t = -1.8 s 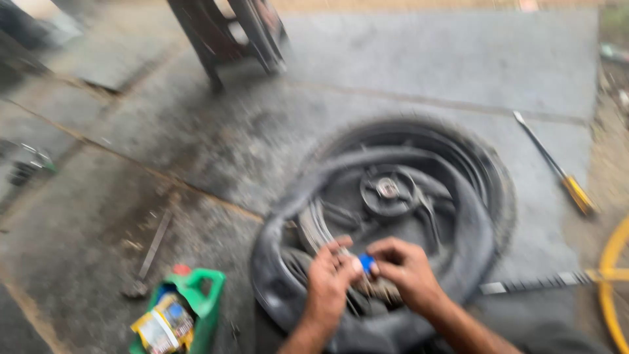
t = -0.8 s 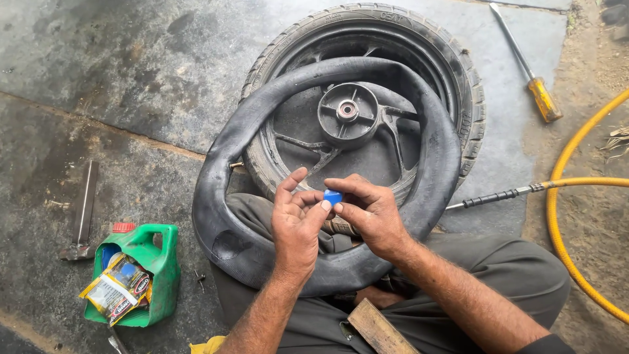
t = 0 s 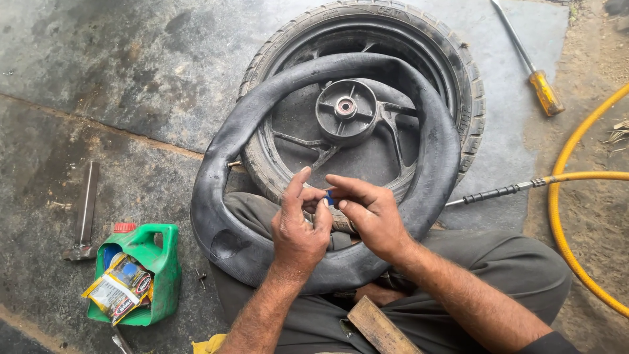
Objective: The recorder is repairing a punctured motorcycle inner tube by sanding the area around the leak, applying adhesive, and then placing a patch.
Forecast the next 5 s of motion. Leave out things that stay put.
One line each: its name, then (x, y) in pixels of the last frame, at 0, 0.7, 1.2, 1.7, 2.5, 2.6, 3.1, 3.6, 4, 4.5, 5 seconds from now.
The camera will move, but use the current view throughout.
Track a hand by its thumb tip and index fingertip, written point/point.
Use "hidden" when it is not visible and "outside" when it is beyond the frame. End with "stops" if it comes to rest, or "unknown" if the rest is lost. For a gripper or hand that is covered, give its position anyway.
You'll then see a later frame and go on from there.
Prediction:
round tube repair patch: (329, 199) (326, 200) (315, 206) (286, 206) (314, 220) (312, 220) (290, 233) (283, 236) (268, 245) (233, 233) (227, 236)
blue patch backing piece: (330, 198) (389, 154) (529, 152) stops
blue patch backing piece: (327, 201) (322, 202) (308, 205) (283, 198) (318, 211) (318, 211) (315, 219) (226, 285) (225, 255) stops
left hand: (323, 202)/(304, 171) (317, 204)/(291, 161) (307, 209)/(274, 163) (274, 208)/(228, 160) (303, 216)/(274, 166) (301, 214)/(270, 167) (272, 226)/(243, 183) (183, 281)/(177, 269) (227, 261)/(217, 249) (218, 260)/(215, 241) (210, 260)/(213, 239)
right hand: (342, 204)/(331, 179) (405, 148)/(397, 136) (514, 134)/(517, 128) (406, 99)/(396, 83) (320, 210)/(313, 182) (317, 211)/(313, 179) (295, 223)/(297, 191) (287, 226)/(290, 193) (273, 235)/(271, 203) (233, 229)/(234, 197) (228, 233)/(232, 207)

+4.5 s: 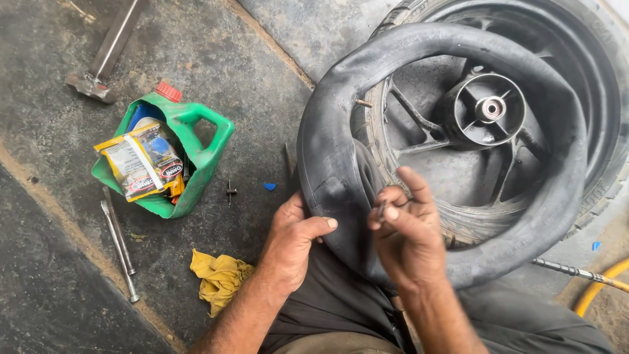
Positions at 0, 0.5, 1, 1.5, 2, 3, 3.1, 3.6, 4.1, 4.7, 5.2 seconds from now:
round tube repair patch: (382, 210) (358, 205) (332, 199) (359, 191) (331, 201) (329, 197) (329, 197) (329, 197) (328, 196) (325, 195) (318, 190)
left hand: (332, 221)/(332, 197) (325, 218)/(328, 192) stops
right hand: (389, 209)/(401, 170) (363, 202)/(374, 171) (343, 197)/(357, 172) (363, 189)/(379, 168) (340, 196)/(358, 171) (338, 192)/(357, 167) (337, 191)/(356, 166) (336, 191)/(356, 167) (336, 190)/(355, 167) (346, 191)/(377, 169) (321, 173)/(374, 149)

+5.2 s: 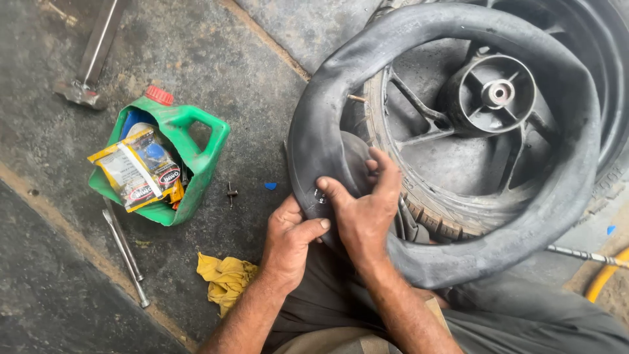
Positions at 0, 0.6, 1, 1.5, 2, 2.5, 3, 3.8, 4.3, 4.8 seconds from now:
round tube repair patch: (321, 196) (336, 201) (353, 215) (347, 242) (333, 225) (330, 219) (330, 219) (335, 215) (345, 224) (341, 213)
black rubber inner tube: (324, 95) (330, 95) (341, 95) (328, 119) (329, 117) (324, 107) (324, 107) (331, 102) (335, 109) (331, 105)
flat wooden block: (436, 315) (457, 348) (457, 288) (450, 223) (399, 224) (381, 209) (381, 209) (394, 213) (399, 195) (400, 207)
metal tire lever: (126, 258) (126, 258) (126, 258) (126, 258) (126, 258) (122, 254) (48, 289) (463, 235) (460, 196) (460, 201)
left hand: (327, 223)/(330, 199) (333, 210)/(337, 192) (356, 217)/(349, 181) (347, 253)/(337, 231) (306, 258)/(266, 212) (145, 272)/(131, 274) (99, 305)/(90, 303) (332, 241)/(290, 190) (343, 248)/(342, 215) (336, 236)/(332, 199)
right hand: (324, 182)/(378, 153) (449, 318)/(479, 282) (463, 303)/(475, 285) (428, 243)/(413, 207) (408, 247)/(412, 205) (508, 281)/(523, 265) (496, 327)/(491, 298) (468, 208)/(449, 206) (441, 185)/(437, 181) (434, 195)/(430, 190)

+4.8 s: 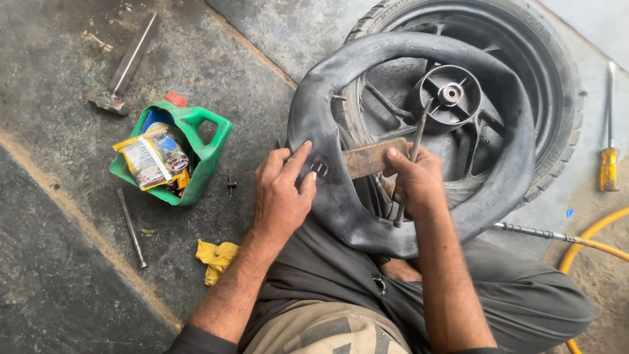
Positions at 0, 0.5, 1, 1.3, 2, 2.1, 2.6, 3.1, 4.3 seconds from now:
metal tire lever: (413, 159) (431, 184) (398, 266) (416, 261) (398, 277) (341, 225) (356, 228) (402, 223) (361, 228)
left hand: (313, 177)/(308, 144) (312, 189)/(302, 159) (323, 201)/(299, 162) (322, 197)/(299, 157) (326, 204)/(305, 163) (327, 202)/(305, 159) (329, 193)/(306, 152) (328, 198)/(306, 156) (328, 195)/(308, 160)
right hand: (390, 151)/(389, 152) (442, 144)/(435, 146) (341, 235)/(342, 213) (319, 209)/(318, 195) (339, 210)/(325, 196) (333, 211)/(322, 198) (332, 206)/(324, 192) (361, 211)/(352, 197) (334, 207)/(333, 195)

